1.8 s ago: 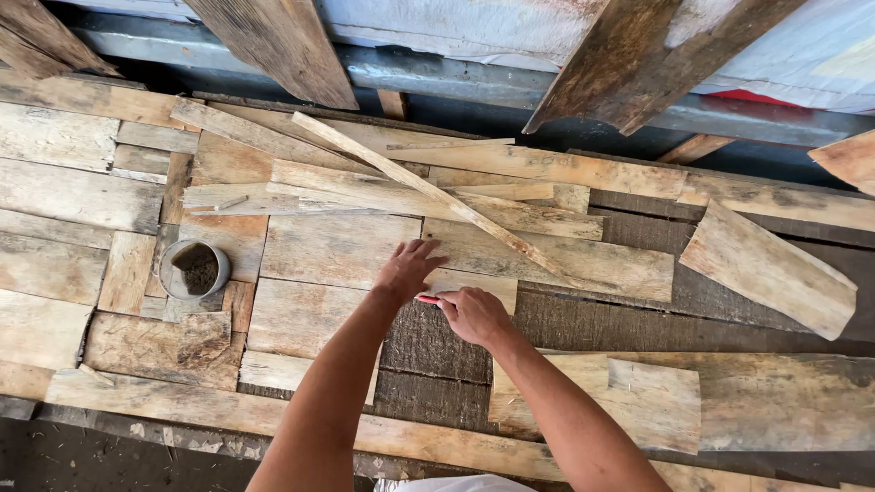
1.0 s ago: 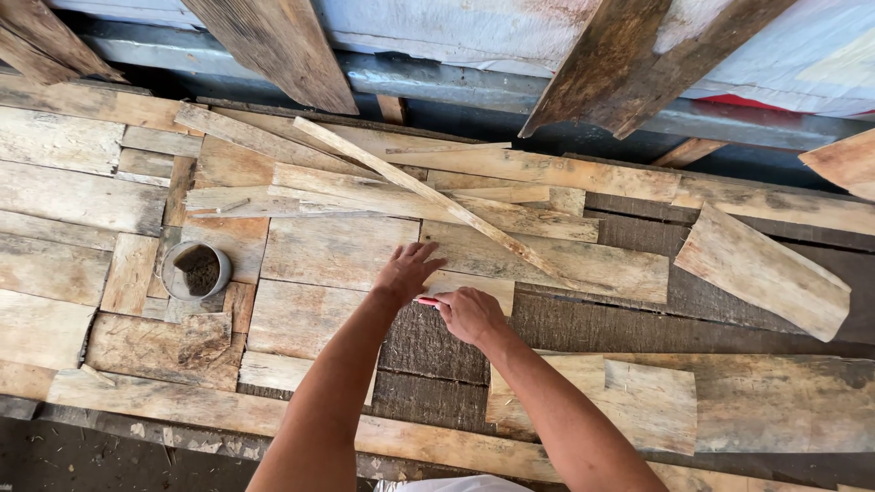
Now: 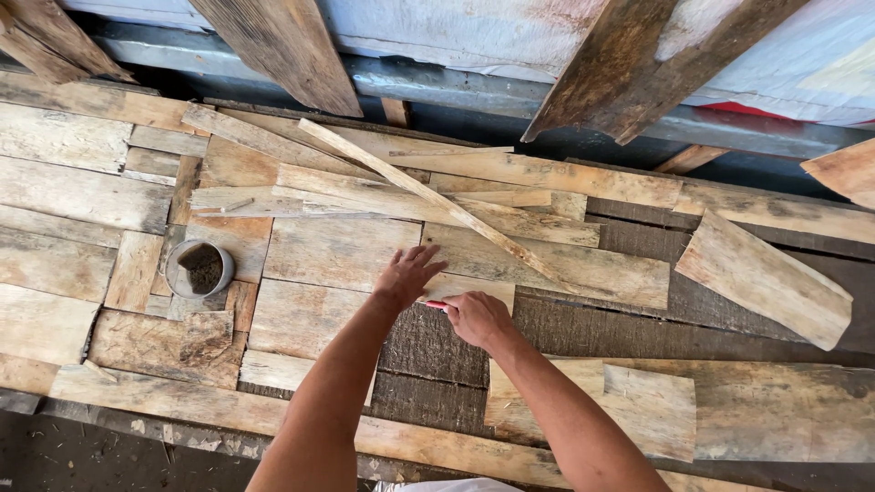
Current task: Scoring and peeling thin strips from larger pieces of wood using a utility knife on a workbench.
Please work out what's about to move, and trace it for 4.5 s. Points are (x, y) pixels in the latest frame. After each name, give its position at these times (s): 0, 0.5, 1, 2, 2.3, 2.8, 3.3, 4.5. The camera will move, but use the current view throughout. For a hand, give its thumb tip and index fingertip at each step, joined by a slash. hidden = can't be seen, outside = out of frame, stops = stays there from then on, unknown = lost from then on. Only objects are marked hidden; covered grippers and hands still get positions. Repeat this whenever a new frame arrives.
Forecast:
red utility knife: (439, 305) (453, 308) (449, 306) (486, 315) (521, 323) (529, 300) (533, 298) (529, 324)
small rectangular wood slat: (465, 287) (464, 289) (461, 288) (462, 292) (464, 295) (464, 294) (465, 301) (509, 322)
left hand: (425, 296)/(447, 261) (426, 295)/(447, 261) (427, 301)/(443, 262) (427, 301)/(445, 261) (426, 302)/(445, 262) (427, 301)/(444, 261) (427, 306)/(445, 263) (484, 329)/(479, 334)
right hand: (454, 308)/(446, 304) (466, 313)/(458, 308) (463, 310)/(456, 306) (498, 319)/(492, 312) (532, 324)/(524, 320) (515, 310)/(529, 317) (505, 311)/(518, 312) (537, 336)/(540, 333)

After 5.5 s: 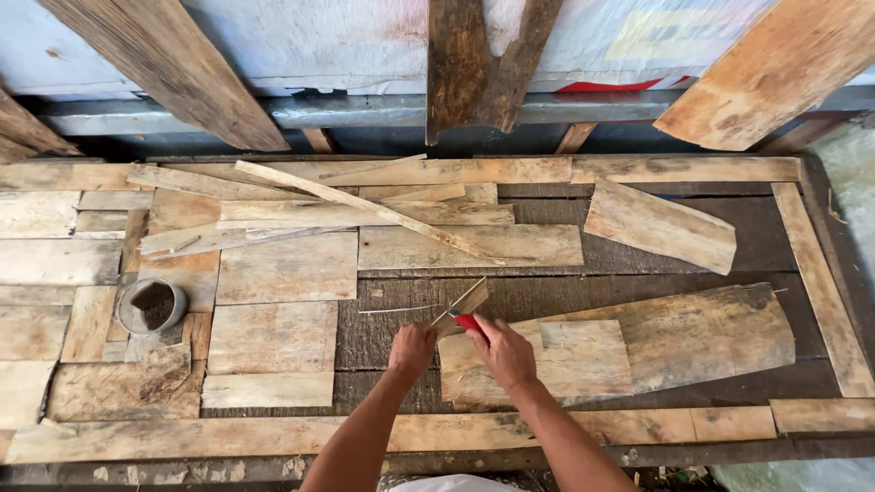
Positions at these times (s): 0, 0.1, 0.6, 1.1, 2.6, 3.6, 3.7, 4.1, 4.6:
red utility knife: (466, 323) (469, 323) (467, 331) (464, 318) (467, 320) (466, 316) (466, 317) (464, 319) (504, 297)
small rectangular wood slat: (458, 309) (461, 310) (464, 311) (455, 309) (451, 312) (449, 307) (448, 308) (446, 309) (437, 315)
left hand: (435, 330)/(432, 333) (436, 332)/(432, 338) (437, 332)/(437, 341) (432, 330)/(427, 335) (428, 325)/(427, 331) (429, 321)/(428, 329) (428, 321)/(426, 329) (427, 321)/(424, 330) (415, 327)/(415, 333)
right hand: (469, 331)/(479, 315) (472, 333)/(482, 317) (471, 340)/(479, 323) (467, 326)/(474, 311) (465, 328)/(474, 314) (464, 323)/(475, 307) (464, 324)/(473, 310) (460, 327)/(470, 310) (505, 306)/(515, 293)

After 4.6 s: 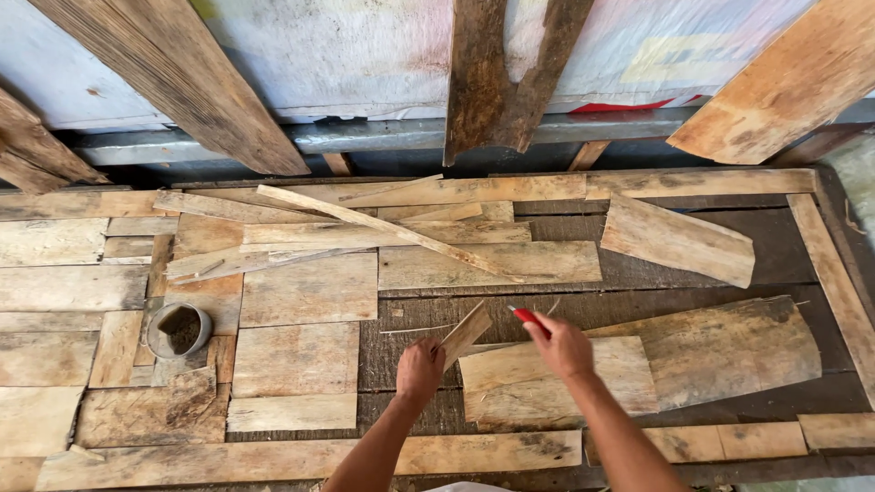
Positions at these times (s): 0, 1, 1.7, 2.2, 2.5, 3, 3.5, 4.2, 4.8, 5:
red utility knife: (528, 317) (507, 325) (471, 340) (480, 333) (492, 324) (494, 318) (494, 320) (476, 336) (499, 323) (497, 323)
left hand: (440, 348)/(440, 354) (448, 339)/(451, 339) stops
right hand: (529, 326)/(538, 312) (504, 334)/(515, 325) (477, 350)/(479, 329) (484, 342)/(489, 326) (495, 334)/(499, 319) (496, 327)/(501, 310) (499, 329)/(500, 311) (481, 345)/(486, 329) (504, 329)/(506, 314) (503, 330)/(506, 312)

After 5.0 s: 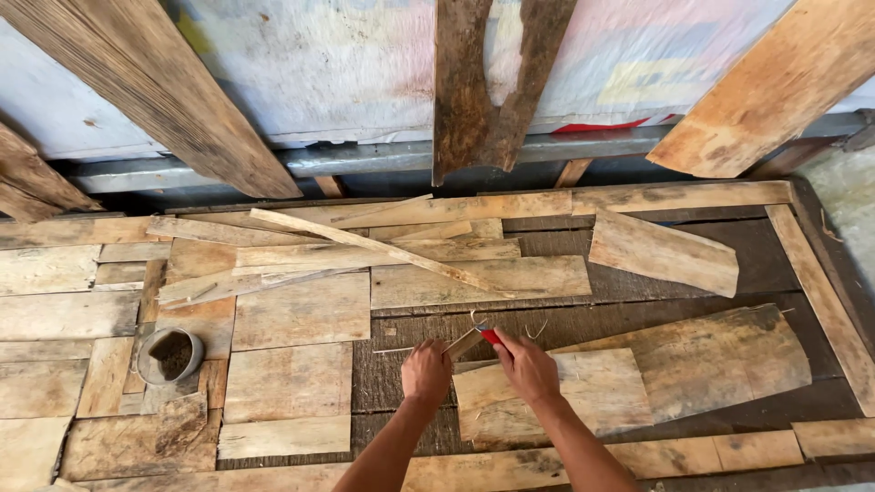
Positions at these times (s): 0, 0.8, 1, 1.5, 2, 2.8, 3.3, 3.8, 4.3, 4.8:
red utility knife: (491, 336) (471, 352) (472, 349) (480, 339) (490, 336) (517, 338) (520, 334) (475, 342) (468, 346) (475, 339)
small rectangular wood slat: (462, 343) (461, 342) (462, 340) (465, 342) (469, 344) (460, 369) (462, 362) (457, 342) (460, 333) (460, 336)
left hand: (443, 351)/(443, 354) (452, 347)/(449, 353) (455, 346)/(451, 353) (449, 357)/(449, 350) (449, 363)/(449, 353) (422, 313)/(429, 310) (455, 347)/(450, 341) (445, 343)/(445, 340) (446, 337)/(447, 343) (449, 340)/(449, 345)
right hand: (496, 343)/(499, 325) (479, 364)/(474, 341) (479, 360)/(477, 339) (485, 350)/(485, 330) (494, 343)/(492, 325) (500, 350)/(504, 348) (501, 346)/(506, 346) (481, 352)/(480, 339) (471, 355)/(472, 340) (480, 347)/(480, 335)

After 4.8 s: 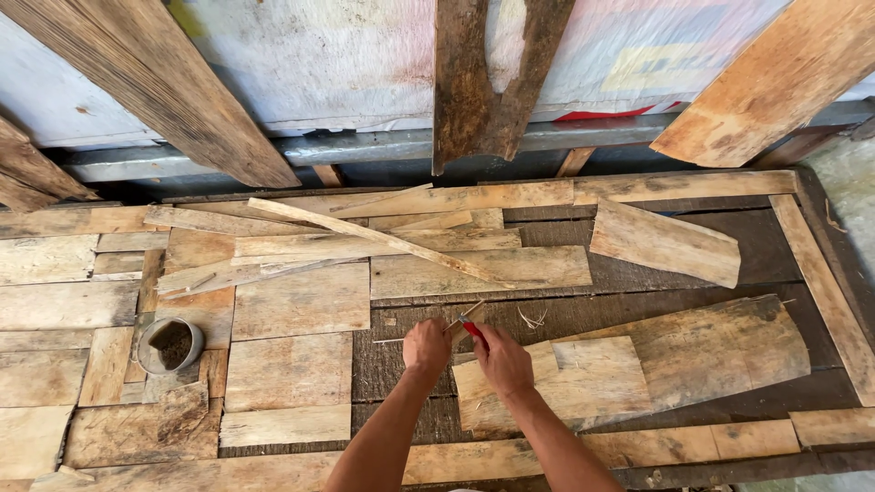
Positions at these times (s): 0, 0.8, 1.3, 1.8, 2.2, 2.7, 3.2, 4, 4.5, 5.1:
red utility knife: (473, 329) (474, 334) (475, 336) (492, 329) (477, 336) (479, 333) (480, 329) (477, 330) (497, 322) (510, 328)
small rectangular wood slat: (458, 327) (462, 328) (463, 330) (467, 332) (463, 332) (463, 332) (463, 337) (463, 339) (457, 339) (457, 351)
left hand: (447, 330)/(447, 336) (454, 329)/(450, 336) (453, 329)/(450, 338) (454, 337)/(450, 341) (451, 335)/(446, 338) (452, 336)/(449, 341) (452, 340)/(447, 346) (453, 344)/(445, 345) (434, 347)/(432, 351) (423, 301)/(436, 312)
right hand: (478, 338)/(477, 325) (480, 340)/(480, 326) (480, 344)/(480, 330) (493, 332)/(495, 322) (483, 343)/(483, 329) (484, 341)/(486, 327) (484, 336)/(486, 323) (478, 334)/(482, 321) (498, 327)/(500, 315) (495, 342)/(498, 344)

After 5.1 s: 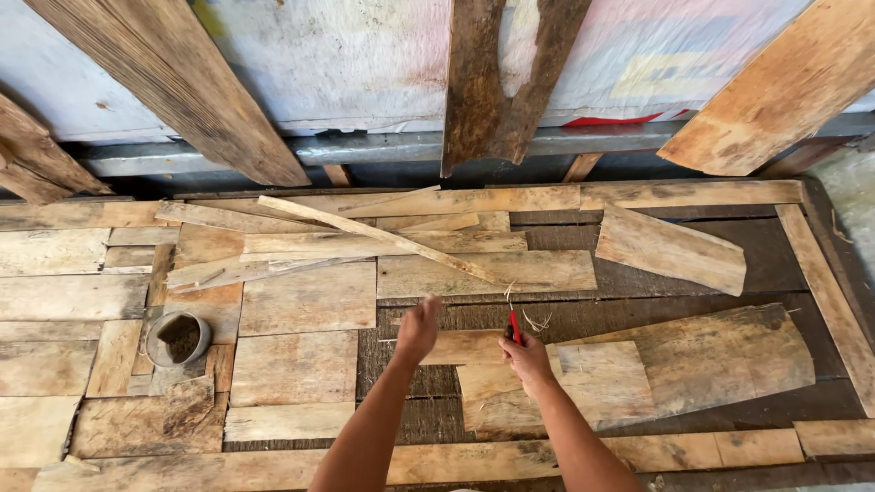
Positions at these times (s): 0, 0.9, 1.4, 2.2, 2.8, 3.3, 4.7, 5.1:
red utility knife: (514, 325) (512, 319) (482, 334) (478, 332) (483, 329) (494, 315) (477, 326) (479, 321)
small rectangular wood slat: (461, 347) (471, 339) (459, 330) stops
left hand: (428, 296)/(441, 307) (450, 331)/(452, 334) (445, 323)/(443, 329) (447, 328)/(443, 334) (445, 333)/(444, 333) stops
right hand: (499, 339)/(502, 341) (499, 332)/(502, 327) (484, 339)/(484, 322) (480, 339)/(480, 324) (484, 333)/(487, 319) (492, 324)/(494, 311) (480, 333)/(483, 318) (481, 326)/(484, 312)

